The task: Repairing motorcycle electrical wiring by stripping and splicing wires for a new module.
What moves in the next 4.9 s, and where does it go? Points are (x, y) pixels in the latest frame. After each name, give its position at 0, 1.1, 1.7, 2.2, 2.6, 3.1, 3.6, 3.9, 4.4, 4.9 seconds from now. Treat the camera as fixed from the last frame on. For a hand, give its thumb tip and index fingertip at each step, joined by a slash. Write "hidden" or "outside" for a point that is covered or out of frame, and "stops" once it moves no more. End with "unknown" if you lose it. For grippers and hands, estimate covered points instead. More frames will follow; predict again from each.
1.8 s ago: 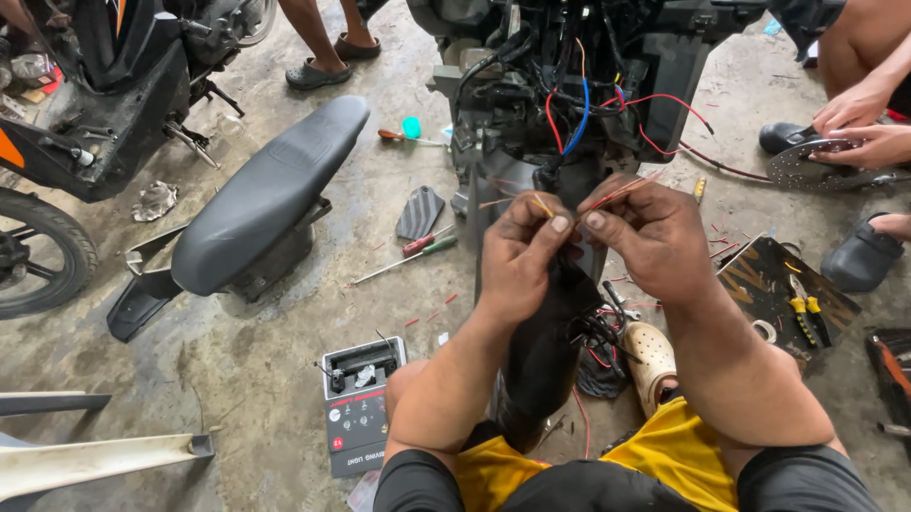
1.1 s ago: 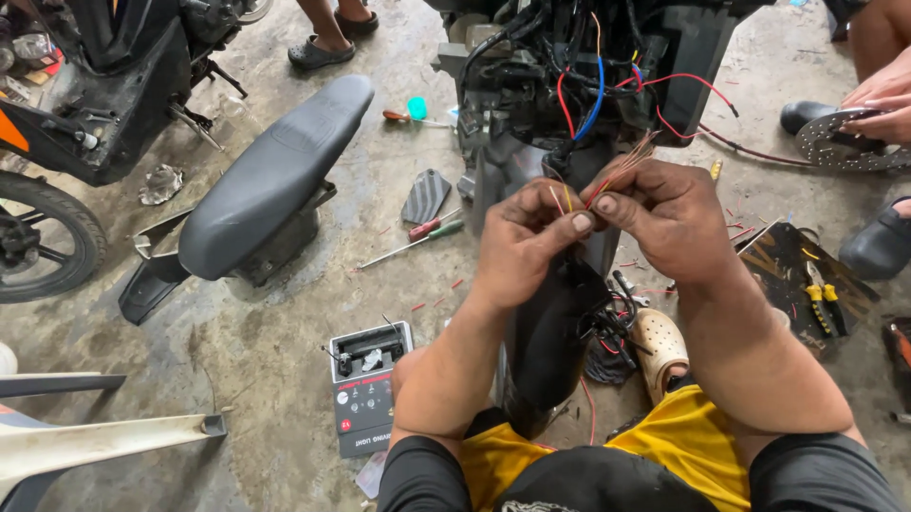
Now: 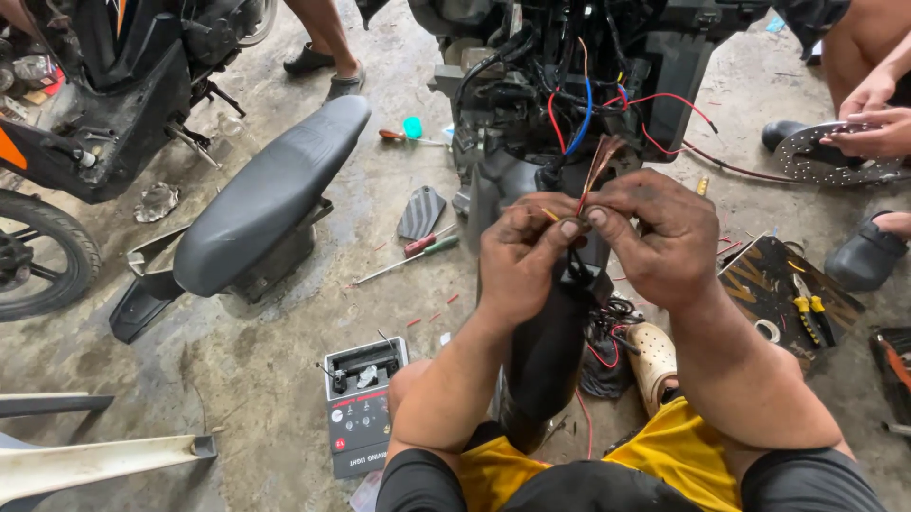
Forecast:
wire harness with black module: (576, 263) (584, 257) (579, 266) (585, 269) (592, 249) (584, 282) (587, 288) (590, 286) stops
left hand: (577, 221)/(569, 224) (562, 212)/(578, 222) (588, 230)/(589, 232) (595, 226)/(592, 222) (571, 214)/(559, 203) (600, 238)/(598, 242) (600, 238)/(597, 238) (598, 230)/(604, 239) (599, 244)/(601, 239) (609, 242)/(607, 238)
right hand: (587, 204)/(584, 198) (615, 203)/(612, 207) (611, 222)/(603, 209) (613, 212)/(608, 211) (629, 202)/(633, 210) (627, 207)/(609, 213) (625, 217)/(614, 220) (625, 213)/(620, 221) (632, 202)/(625, 213) (631, 196)/(623, 209)

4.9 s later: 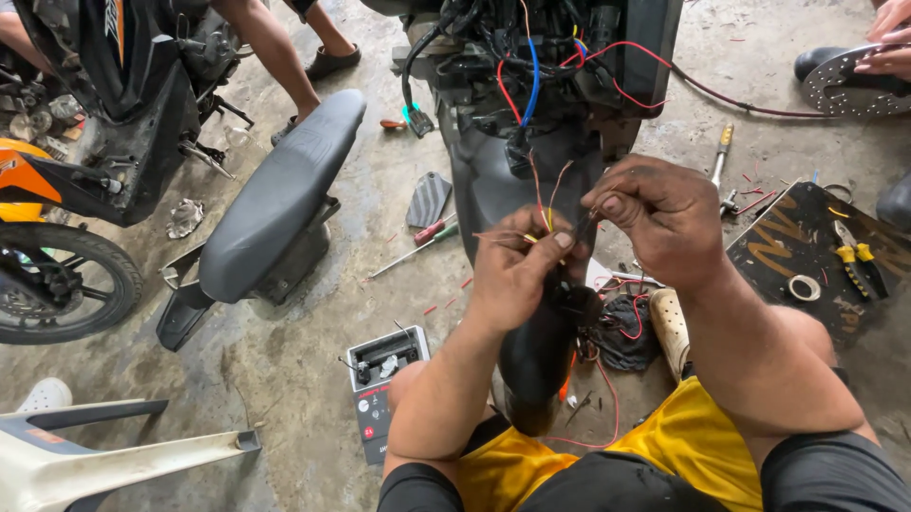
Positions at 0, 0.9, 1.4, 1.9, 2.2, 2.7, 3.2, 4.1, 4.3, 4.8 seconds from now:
wire harness with black module: (567, 284) (574, 285) (558, 304) (498, 423) (522, 395) (598, 310) (558, 335) (557, 315) (561, 311) (567, 317)
red-handled wire cutters: hidden hidden hidden (748, 383) (779, 350) (852, 273) (615, 299) (616, 282) (614, 278) (626, 299)
left hand: (580, 240)/(580, 234) (584, 227)/(581, 224) (530, 259)/(526, 259) (429, 302)/(429, 304) unknown
right hand: (596, 189)/(591, 203) (601, 196)/(593, 209) (842, 205)/(833, 166) (773, 398)/(776, 405) (740, 390)/(740, 390) (843, 309)/(838, 284) (609, 315)/(593, 287) (614, 295)/(624, 282) (615, 294)/(626, 283) (632, 337)/(624, 314)

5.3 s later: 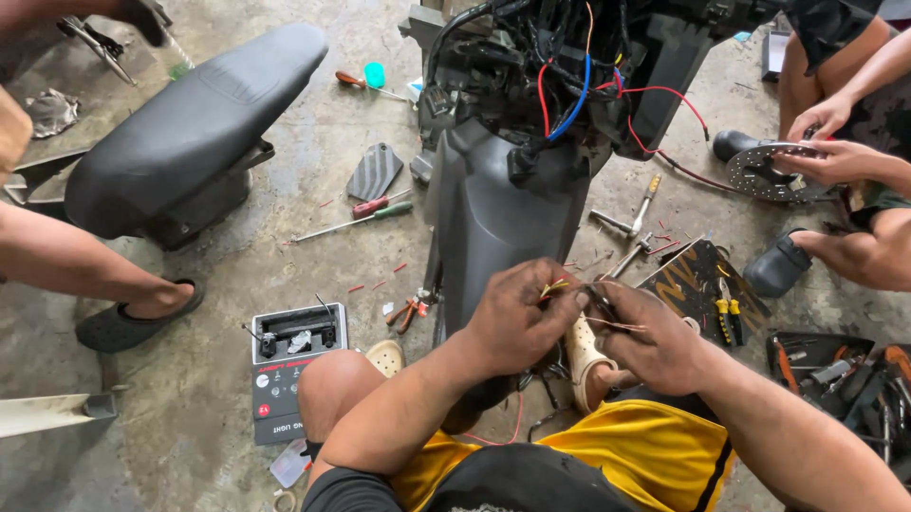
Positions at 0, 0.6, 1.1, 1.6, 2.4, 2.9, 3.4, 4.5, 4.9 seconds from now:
wire harness with black module: (558, 302) (552, 317) (551, 297) (540, 296) (543, 307) (538, 319) (509, 301) (515, 294) (515, 288)
red-handled wire cutters: (601, 302) (608, 314) (618, 271) (581, 285) (587, 306) (590, 303) (718, 246) (695, 323) (695, 323)
left hand: (579, 292)/(575, 288) (586, 313)/(560, 310) (565, 285)/(566, 281) (559, 273)/(562, 275) (575, 309)/(559, 294) (578, 310)/(549, 303) (515, 268)/(525, 268) (531, 275)/(538, 277) (530, 274)/(531, 279)
right hand: (600, 333)/(590, 317) (611, 354)/(599, 340) (605, 285)/(585, 261) (563, 298)/(556, 261) (578, 339)/(561, 320) (580, 336)/(576, 319) (701, 259)/(724, 244) (559, 272)/(560, 277) (553, 260)/(554, 261)

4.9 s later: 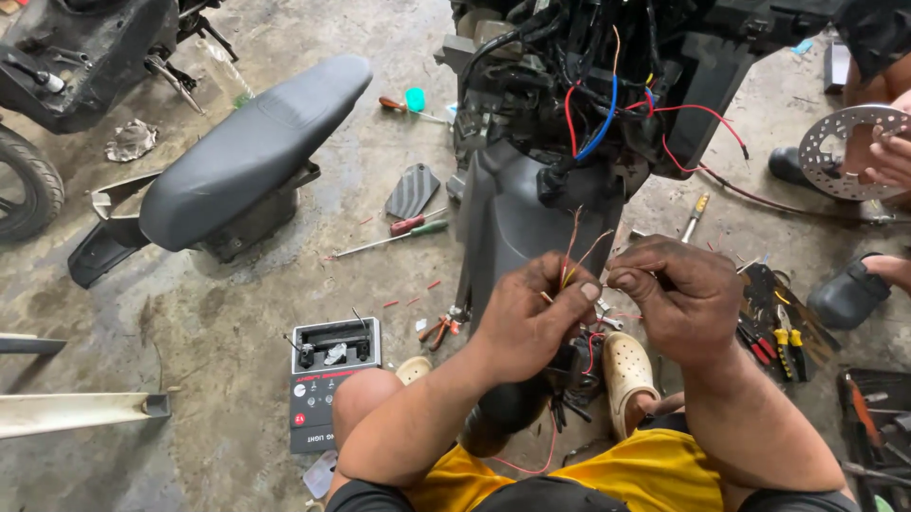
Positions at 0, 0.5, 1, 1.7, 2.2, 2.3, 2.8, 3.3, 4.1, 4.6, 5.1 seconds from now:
wire harness with black module: (572, 299) (578, 301) (588, 378) outside outside (530, 509) (536, 452) (533, 438) (542, 468) (537, 454) (521, 458)
left hand: (588, 284)/(588, 290) (597, 287)/(594, 296) (619, 385)/(615, 390) outside (566, 473)/(561, 479) (558, 469)/(552, 472) (547, 435)/(544, 436) (542, 428)/(538, 426) (555, 456)/(553, 435) (536, 443)/(536, 441) (521, 447)/(520, 444)
right hand: (613, 270)/(614, 271) (638, 287)/(659, 252) (644, 445)/(646, 389) outside (609, 504)/(594, 506) (601, 504)/(581, 487) (584, 457)/(587, 429) (578, 447)/(571, 400) (559, 428)/(574, 441) (565, 441)/(561, 439) (565, 456)/(546, 419)

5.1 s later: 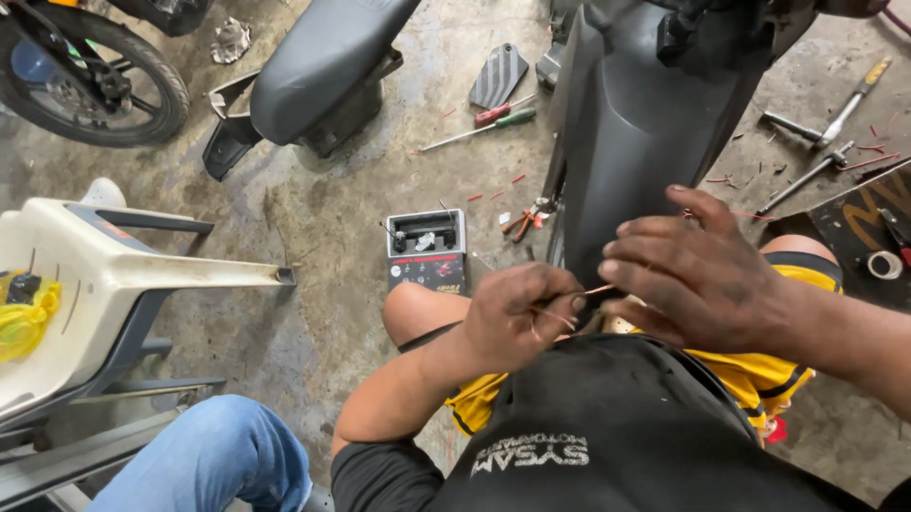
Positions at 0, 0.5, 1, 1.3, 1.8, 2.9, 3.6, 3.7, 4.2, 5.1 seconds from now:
wire harness with black module: (576, 306) (577, 303) (578, 300) (576, 330) (589, 331) (594, 335) (566, 298) (578, 280) (691, 256) (706, 225)
left hand: (577, 296)/(576, 294) (577, 292)/(576, 289) (572, 290)/(573, 286) (587, 309)/(587, 295) (597, 301)/(600, 292) (607, 315)/(606, 301) (565, 199)/(598, 192) (566, 171)/(617, 155) (667, 263)/(656, 219) (739, 178)/(747, 171)
right hand: (620, 306)/(605, 272) (608, 302)/(601, 275) (606, 297)/(601, 267) (601, 293)/(627, 310) (618, 295)/(637, 305) (627, 304)/(650, 320) (579, 316)/(566, 254) (564, 312)/(561, 281) (665, 261)/(661, 233) (701, 220)/(723, 169)

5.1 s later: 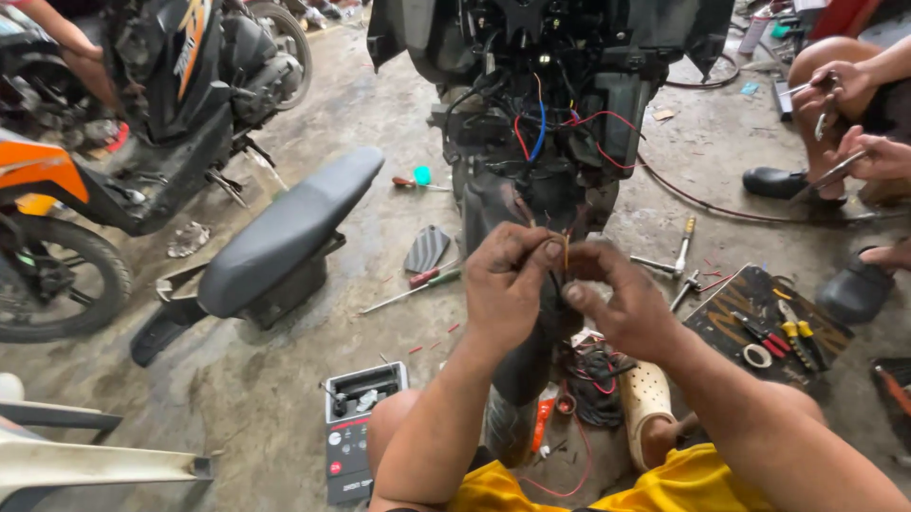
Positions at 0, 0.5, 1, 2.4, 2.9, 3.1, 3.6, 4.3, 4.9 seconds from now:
wire harness with black module: (558, 284) (563, 264) (546, 271) (558, 269) (553, 265) (559, 269) (571, 284) (574, 300) (578, 311)
left hand: (555, 242)/(557, 236) (530, 236)/(540, 233) (539, 242)/(547, 241) (575, 281)/(574, 279) (564, 274)/(565, 268) (576, 280)/(577, 266) (579, 295)/(575, 298) (562, 288)/(559, 293) (541, 287)/(536, 294)
right hand: (561, 289)/(563, 255) (568, 229)/(568, 232) (537, 244)/(548, 233) (595, 272)/(596, 274) (604, 275)/(590, 264) (595, 273)/(601, 283) (601, 279)/(595, 276) (586, 282)/(580, 275) (564, 259)/(573, 261)

